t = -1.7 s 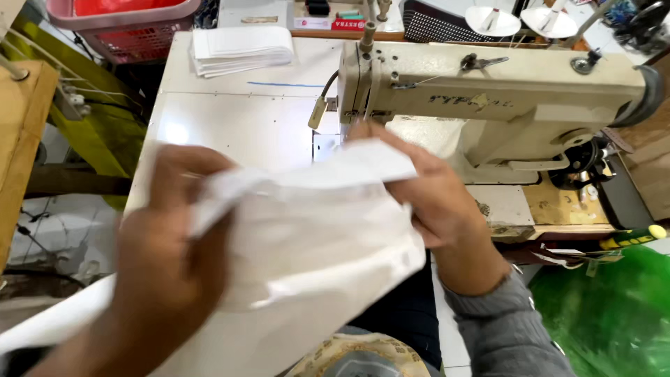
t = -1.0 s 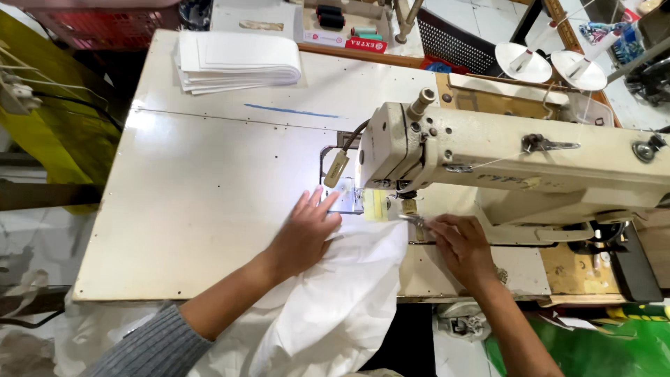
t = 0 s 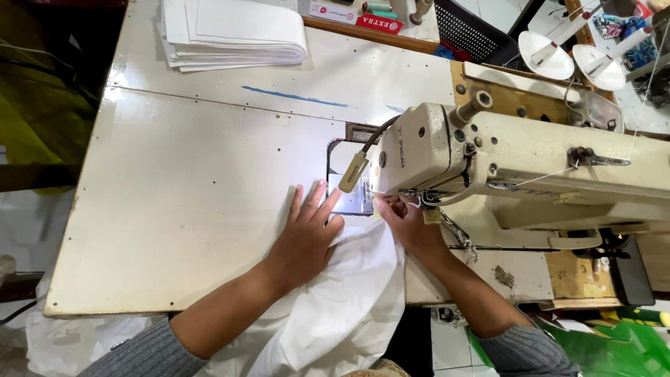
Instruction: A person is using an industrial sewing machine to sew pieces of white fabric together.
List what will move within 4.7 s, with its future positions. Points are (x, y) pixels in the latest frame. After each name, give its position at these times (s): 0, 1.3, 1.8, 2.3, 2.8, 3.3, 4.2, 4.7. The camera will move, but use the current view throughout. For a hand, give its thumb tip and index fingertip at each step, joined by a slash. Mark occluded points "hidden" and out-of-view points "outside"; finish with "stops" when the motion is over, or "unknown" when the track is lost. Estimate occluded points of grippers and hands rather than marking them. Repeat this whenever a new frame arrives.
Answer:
white fabric garment: (335, 304) (328, 307) outside outside outside outside outside (290, 375)
left hand: (337, 240)/(334, 227) (351, 245)/(348, 230) (387, 278)/(386, 260) outside outside (299, 338)/(319, 290) (353, 320)/(344, 307) (344, 307)/(337, 295)
right hand: (380, 202)/(382, 203) (394, 208)/(395, 200) (391, 297)/(415, 308) (574, 254)/(631, 245) (413, 325)/(409, 333) (371, 348)/(368, 344) (367, 341)/(368, 316) (365, 298)/(358, 305)

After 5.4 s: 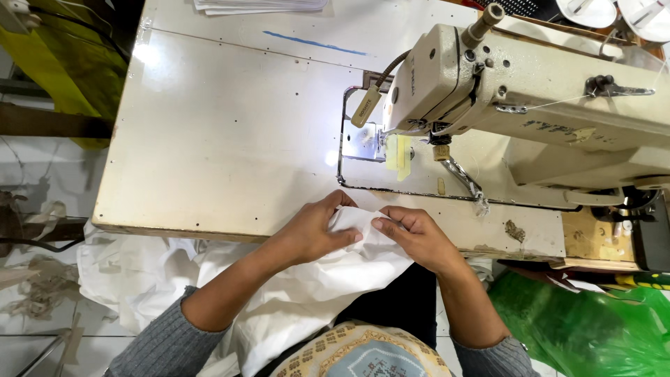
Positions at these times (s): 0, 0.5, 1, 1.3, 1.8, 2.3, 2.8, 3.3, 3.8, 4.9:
white fabric garment: (304, 288) (346, 288) (319, 268) (319, 266) (314, 274) (311, 272) (314, 270) (314, 275) (311, 278) (307, 283)
left hand: (357, 237)/(352, 213) (360, 249)/(355, 232) (350, 215)/(365, 197) (349, 226)/(368, 200) (342, 216)/(359, 216) (349, 193)/(357, 179) (346, 195)/(353, 191) (354, 215)/(359, 205) (352, 218)/(354, 209) (346, 216)/(349, 206)
right hand: (374, 225)/(367, 232) (398, 238)/(394, 238) (373, 212)/(373, 196) (399, 249)/(392, 248) (368, 200)/(378, 177) (365, 192)/(369, 186) (380, 207)/(372, 202) (378, 214)/(369, 202) (377, 215)/(361, 203) (368, 214)/(362, 207)

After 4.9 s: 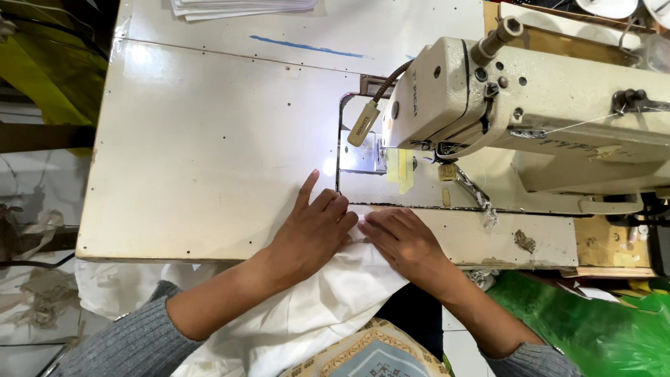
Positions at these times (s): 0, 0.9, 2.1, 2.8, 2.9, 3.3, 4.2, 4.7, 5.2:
left hand: (343, 234)/(347, 223) (345, 226)/(354, 219) (350, 236)/(357, 221) (351, 220)/(357, 219) (351, 222)/(356, 220) (355, 221)/(355, 219) (339, 244)/(355, 240) (345, 254)/(353, 223) (339, 237)/(353, 240)

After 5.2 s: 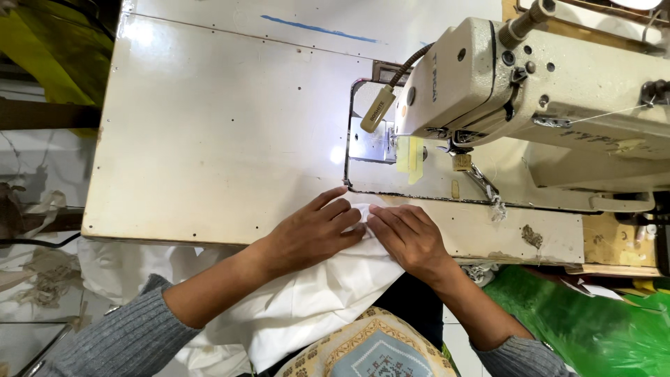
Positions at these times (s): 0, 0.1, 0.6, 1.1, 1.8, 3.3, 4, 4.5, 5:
white fabric garment: (304, 298) (304, 299) (303, 296) (303, 299) (311, 295) (284, 217) (287, 207) (295, 199) (288, 194)
left hand: (346, 225)/(361, 228) (341, 227)/(360, 230) (350, 227)/(357, 223) (336, 228)/(361, 228) (348, 218)/(355, 213) (370, 193)/(385, 157) (372, 176)/(384, 163) (367, 181)/(393, 160) (367, 176)/(391, 160)
right hand: (371, 225)/(370, 219) (371, 224)/(369, 218) (369, 229)/(365, 220) (373, 231)/(365, 218) (377, 235)/(369, 221) (370, 180)/(387, 161) (376, 192)/(395, 168) (395, 181)/(397, 160) (397, 172)/(398, 153)

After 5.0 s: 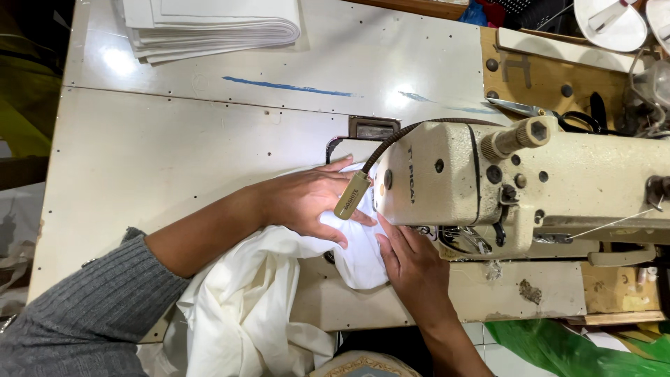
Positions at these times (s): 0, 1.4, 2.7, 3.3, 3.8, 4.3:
white fabric garment: (262, 272) (266, 269) (215, 287) (191, 252) (199, 239) (201, 248)
left hand: (348, 245)/(375, 225) (346, 249)/(372, 223) (87, 8)/(100, 54) (356, 271)/(388, 266) (372, 290)/(368, 274) (356, 289)/(362, 281)
right hand: (382, 235)/(381, 214) (383, 240)/(384, 221) (403, 289)/(387, 281) (360, 305)/(381, 301) (387, 303)/(397, 298) (378, 315)/(375, 313)

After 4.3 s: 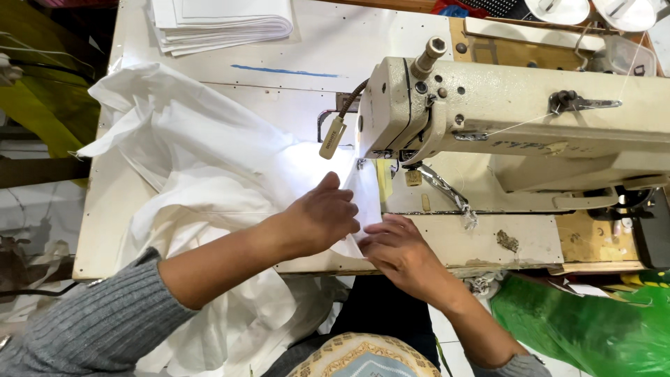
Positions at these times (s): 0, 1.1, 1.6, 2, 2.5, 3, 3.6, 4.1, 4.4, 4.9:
left hand: (345, 237)/(351, 231) (370, 264)/(351, 259) (367, 252)/(369, 246) (384, 260)/(365, 255) (344, 233)/(351, 233) (334, 231)/(377, 192) (357, 262)/(360, 241) (348, 237)/(353, 233) (365, 245)/(360, 246) (360, 248)/(358, 239)
right hand: (365, 258)/(362, 255) (370, 215)/(359, 215) (370, 231)/(364, 229) (374, 233)/(363, 229) (373, 243)/(362, 240) (378, 245)/(369, 241) (375, 243)/(369, 239) (367, 238)/(373, 234) (369, 237)/(368, 236) (381, 243)/(371, 244)

